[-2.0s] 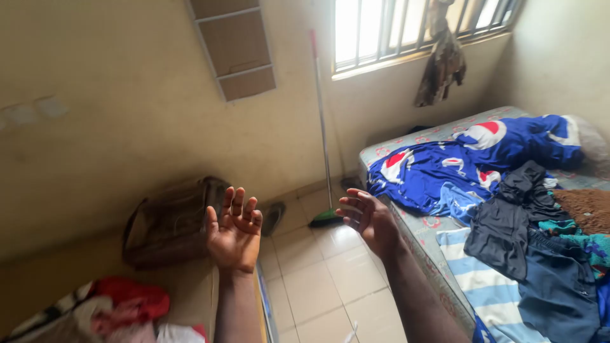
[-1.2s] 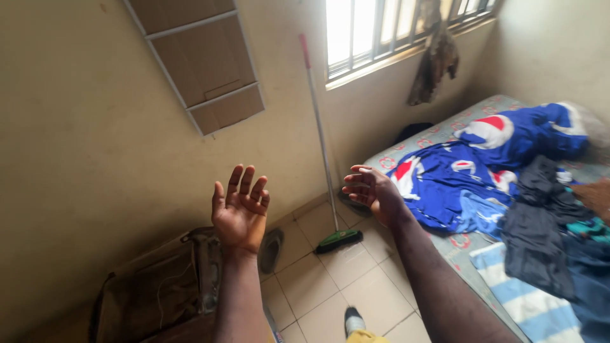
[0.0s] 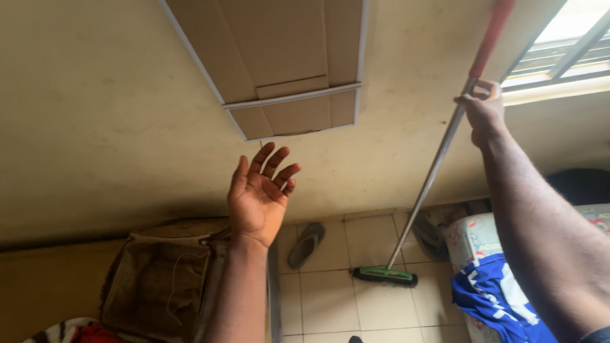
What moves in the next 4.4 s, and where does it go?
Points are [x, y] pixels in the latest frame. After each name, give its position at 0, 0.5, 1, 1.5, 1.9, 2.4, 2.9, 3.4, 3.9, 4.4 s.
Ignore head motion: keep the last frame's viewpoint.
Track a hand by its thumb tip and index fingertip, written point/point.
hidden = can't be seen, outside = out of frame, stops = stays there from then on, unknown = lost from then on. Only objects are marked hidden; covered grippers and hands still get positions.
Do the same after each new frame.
green broom with red-tipped metal handle: [436, 164] [458, 199] [476, 248] [454, 315] outside outside outside outside [320, 333] outside
left hand: [242, 158]/[272, 148] [277, 173]/[309, 165] [303, 191]/[339, 192] [341, 289]/[377, 299] outside outside outside outside outside outside
right hand: [457, 99]/[477, 82] [502, 106]/[508, 119] [545, 222]/[545, 240] outside outside outside unknown

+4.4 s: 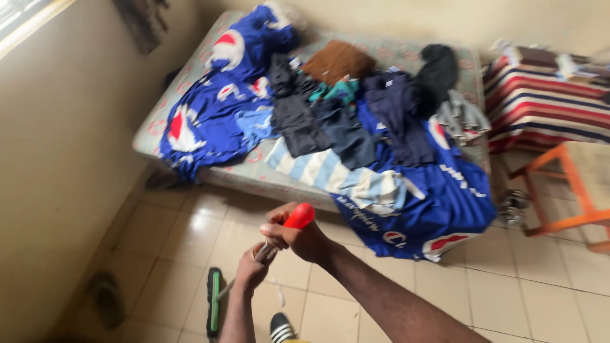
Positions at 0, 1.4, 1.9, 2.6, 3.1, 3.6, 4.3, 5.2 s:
green broom with red-tipped metal handle: [257, 257] [271, 168] [324, 169] [263, 152] [314, 187] [450, 303] outside [453, 264]
left hand: [275, 252]/[273, 250] [285, 181]/[284, 175] [338, 180]/[339, 179] [280, 165]/[274, 158] [326, 200]/[328, 190] [440, 298]/[441, 291] outside/[489, 328] [446, 275]/[437, 274]
right hand: [263, 229]/[283, 240] [287, 155]/[287, 163] [333, 125]/[340, 138] [255, 112]/[264, 133] [331, 160]/[341, 185] [553, 329]/outside outside [500, 247]/[515, 273]

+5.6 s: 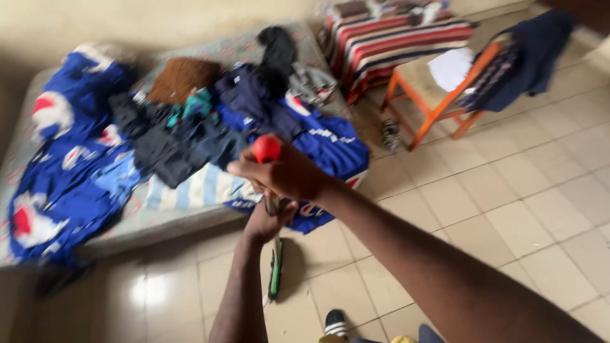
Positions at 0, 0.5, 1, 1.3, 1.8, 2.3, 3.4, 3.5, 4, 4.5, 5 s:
green broom with red-tipped metal handle: [273, 210] [237, 280] [342, 263] [425, 247] [437, 293] [385, 341] [407, 303] [383, 306] [510, 280] outside [602, 295]
left hand: [295, 206]/[291, 206] [247, 272]/[243, 270] [357, 249]/[350, 256] [425, 231]/[417, 246] [403, 267]/[399, 267] [371, 312]/[370, 309] [404, 273]/[390, 282] [381, 282]/[360, 273] [481, 262]/[476, 260] outside [520, 277]/[513, 276]
right hand: [230, 169]/[257, 184] [235, 265]/[255, 276] [372, 233]/[390, 245] [473, 215]/[499, 229] [569, 256]/[525, 285] [456, 331]/outside [502, 240]/[480, 283] [476, 264]/[463, 294] outside outside outside

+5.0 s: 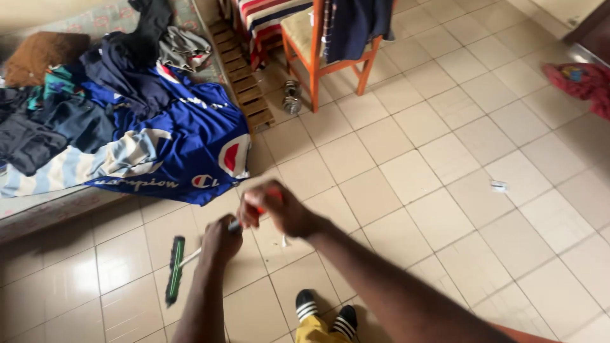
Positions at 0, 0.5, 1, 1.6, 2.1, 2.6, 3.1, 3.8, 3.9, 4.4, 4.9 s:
green broom with red-tipped metal handle: [225, 232] [251, 216] [266, 170] [111, 249] [170, 261] [350, 200] [357, 213] [299, 270] [308, 251] [255, 270] [276, 326]
left hand: [238, 224]/[237, 224] [274, 212]/[279, 211] [294, 172]/[299, 176] [150, 237]/[149, 236] [208, 254]/[207, 246] [357, 197]/[358, 194] [341, 210]/[339, 208] [306, 256]/[298, 246] [315, 241]/[313, 230] [265, 243]/[271, 245] [274, 307]/[274, 296]
right hand: [250, 197]/[260, 222] [269, 160]/[276, 190] [238, 89]/[262, 129] [73, 223]/[96, 235] [149, 236]/[169, 245] [388, 154]/[416, 166] [393, 179]/[415, 193] [315, 235]/[337, 243] [322, 214]/[349, 222] [185, 285]/[226, 279] [279, 320]/[307, 311]

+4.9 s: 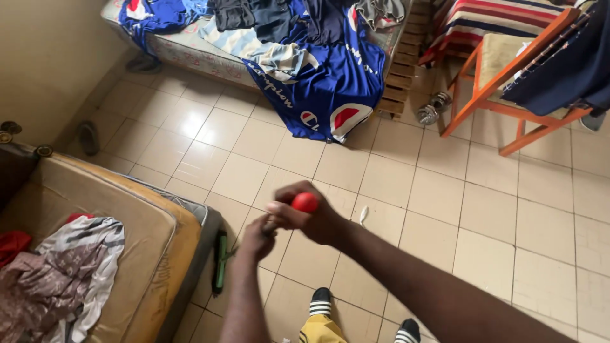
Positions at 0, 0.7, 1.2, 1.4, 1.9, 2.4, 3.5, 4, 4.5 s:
green broom with red-tipped metal handle: [263, 229] [405, 234] [259, 334] outside [223, 324] outside [426, 333] outside [474, 276]
left hand: [270, 228]/[276, 223] [391, 218]/[396, 213] [262, 306]/[255, 289] [244, 333]/[238, 324] [253, 286]/[252, 296] outside/[195, 326] [373, 302]/[377, 301] outside [435, 249]/[432, 238]
right hand: [271, 207]/[290, 222] [458, 200]/[468, 226] outside outside [177, 335]/[225, 325] outside outside outside [591, 249]/[608, 254]

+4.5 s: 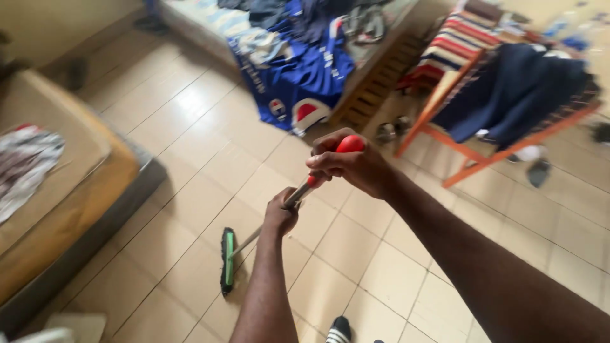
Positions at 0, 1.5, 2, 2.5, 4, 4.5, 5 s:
green broom with red-tipped metal handle: [284, 207] [474, 196] [317, 123] [282, 130] [369, 145] [501, 144] [326, 71]
left hand: [296, 201]/[298, 193] [461, 196]/[453, 200] [323, 135]/[319, 137] [298, 150]/[303, 146] [366, 162]/[376, 157] [482, 168]/[488, 172] [330, 92]/[333, 91]
right hand: [311, 162]/[327, 171] [594, 132]/[599, 165] [350, 73]/[353, 91] [322, 95]/[317, 112] [422, 128]/[417, 144] outside [364, 25]/[363, 37]

